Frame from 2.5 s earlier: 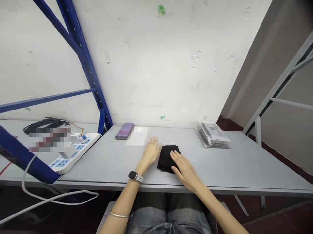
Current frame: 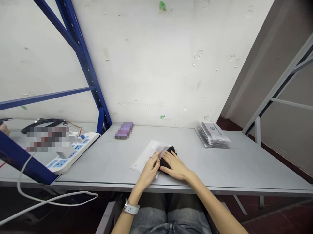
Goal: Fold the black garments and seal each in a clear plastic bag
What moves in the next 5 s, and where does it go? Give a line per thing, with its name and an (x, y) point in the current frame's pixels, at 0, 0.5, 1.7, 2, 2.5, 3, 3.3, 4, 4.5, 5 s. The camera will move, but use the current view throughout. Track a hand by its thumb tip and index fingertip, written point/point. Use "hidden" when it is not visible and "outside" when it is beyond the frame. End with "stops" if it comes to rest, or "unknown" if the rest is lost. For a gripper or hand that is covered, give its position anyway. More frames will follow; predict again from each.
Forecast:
black garment: (168, 159) (164, 156) (169, 158) (168, 158) (165, 164) (164, 167) hidden hidden hidden hidden
clear plastic bag with logo: (152, 157) (155, 154) (164, 157) (165, 158) (163, 163) (163, 166) (161, 164) (160, 165) (168, 170) (217, 156)
left hand: (159, 161)/(162, 165) (161, 163)/(167, 159) (151, 172)/(155, 174) (153, 173)/(154, 179) (144, 175)/(144, 182) (143, 171)/(150, 165) (167, 161)/(167, 151) (153, 160)/(151, 152) (148, 160)/(149, 152) (150, 163)/(151, 157)
right hand: (161, 168)/(158, 156) (157, 159)/(153, 150) (172, 175)/(167, 172) (158, 175)/(161, 182) (182, 167)/(184, 175) (180, 176)/(178, 166) (166, 163)/(162, 153) (166, 166)/(168, 154) (181, 204)/(171, 170) (228, 166)/(224, 156)

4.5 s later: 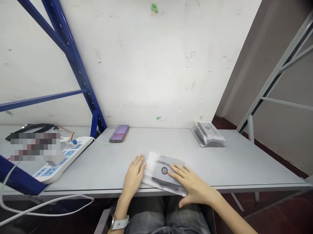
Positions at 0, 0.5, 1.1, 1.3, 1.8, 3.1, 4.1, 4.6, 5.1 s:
clear plastic bag with logo: (164, 173) (213, 156) (208, 127) (206, 127) (205, 131) stops
left hand: (144, 163)/(145, 155) (146, 166)/(148, 160) (146, 166)/(148, 160) (146, 167)/(148, 160) (146, 167)/(148, 160) (160, 162)/(165, 149) (159, 166)/(164, 153) (165, 166)/(168, 171) (181, 179)/(177, 186)
right hand: (178, 207)/(168, 172) (223, 166)/(219, 155) (210, 130)/(207, 124) (204, 128)/(203, 123) (202, 131)/(202, 127) (155, 159)/(156, 145) (150, 172)/(145, 169) (158, 174)/(156, 166) (172, 192)/(171, 184)

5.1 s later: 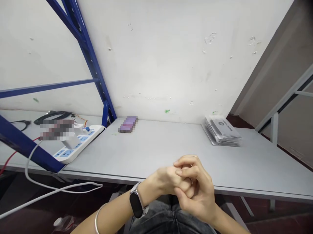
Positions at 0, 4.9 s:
left hand: (190, 175)/(184, 182) (190, 170)/(190, 164)
right hand: (180, 187)/(180, 179) (172, 159)/(170, 161)

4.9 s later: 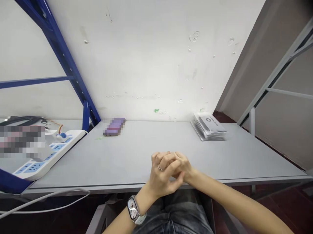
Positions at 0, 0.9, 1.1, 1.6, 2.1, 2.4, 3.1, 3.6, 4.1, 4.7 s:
clear plastic bag with logo: (210, 122) (210, 122) (210, 122) (208, 123) (148, 144) (148, 146) (145, 146) (161, 148) (172, 149) (170, 149)
left hand: (181, 170)/(181, 164) (177, 167)/(179, 159) (161, 150)/(162, 145) (157, 154)/(159, 149) (157, 154)/(163, 141) (157, 154)/(161, 144) (162, 156)/(165, 154) (160, 154)/(164, 154) (159, 154)/(163, 154) (157, 155)/(159, 157)
right hand: (163, 160)/(162, 163) (163, 162)/(154, 157) (178, 144)/(172, 137) (207, 129)/(206, 126) (165, 152)/(158, 147) (169, 152)/(168, 152) (167, 156)/(167, 161) (185, 158)/(187, 164) (199, 158)/(200, 163) (192, 162)/(188, 162)

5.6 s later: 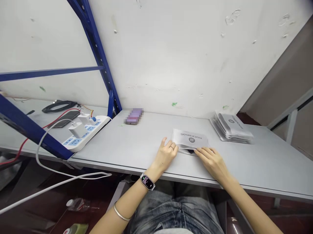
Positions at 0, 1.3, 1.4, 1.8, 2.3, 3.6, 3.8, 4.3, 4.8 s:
black garment: (192, 148) (199, 152) (199, 148) (198, 144) (195, 145) (183, 144) (184, 145) (190, 143) (199, 144)
clear plastic bag with logo: (191, 142) (164, 138) (154, 131) (148, 120) stops
left hand: (173, 147)/(175, 151) (156, 146)/(166, 139) (155, 142)/(159, 134) (160, 129)/(154, 122) (181, 152)/(183, 139) (153, 132)/(151, 128) (151, 133)/(152, 135) (158, 136)/(160, 134) (157, 145)/(159, 145)
right hand: (203, 155)/(193, 152) (212, 151)/(204, 148) (214, 150)/(204, 146) (214, 143)/(209, 140) (201, 143)/(204, 147) (205, 139)/(198, 131) (205, 135)/(203, 135) (217, 129)/(215, 131) (245, 156)/(238, 151)

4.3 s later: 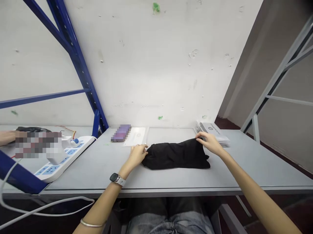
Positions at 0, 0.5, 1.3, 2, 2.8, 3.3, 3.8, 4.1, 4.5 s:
black garment: (176, 155) (180, 154) (176, 142) stops
clear logo bag with black garment inside: (214, 131) (214, 131) (214, 131) (212, 132) (156, 164) (152, 165) (165, 167) stops
left hand: (146, 152)/(149, 149) (144, 160)/(146, 160) (166, 148)/(163, 144) (166, 155)/(166, 147) (162, 166)/(169, 159) (171, 181)/(172, 181) (143, 179)/(147, 182) (142, 181)/(147, 184) (153, 182)/(155, 183)
right hand: (198, 138)/(196, 140) (220, 160)/(215, 156) (185, 151)/(182, 144) (210, 138)/(210, 132) (176, 173)/(168, 165) (174, 182)/(169, 181) (194, 177)/(186, 176) (198, 179)/(190, 177) (187, 187)/(177, 186)

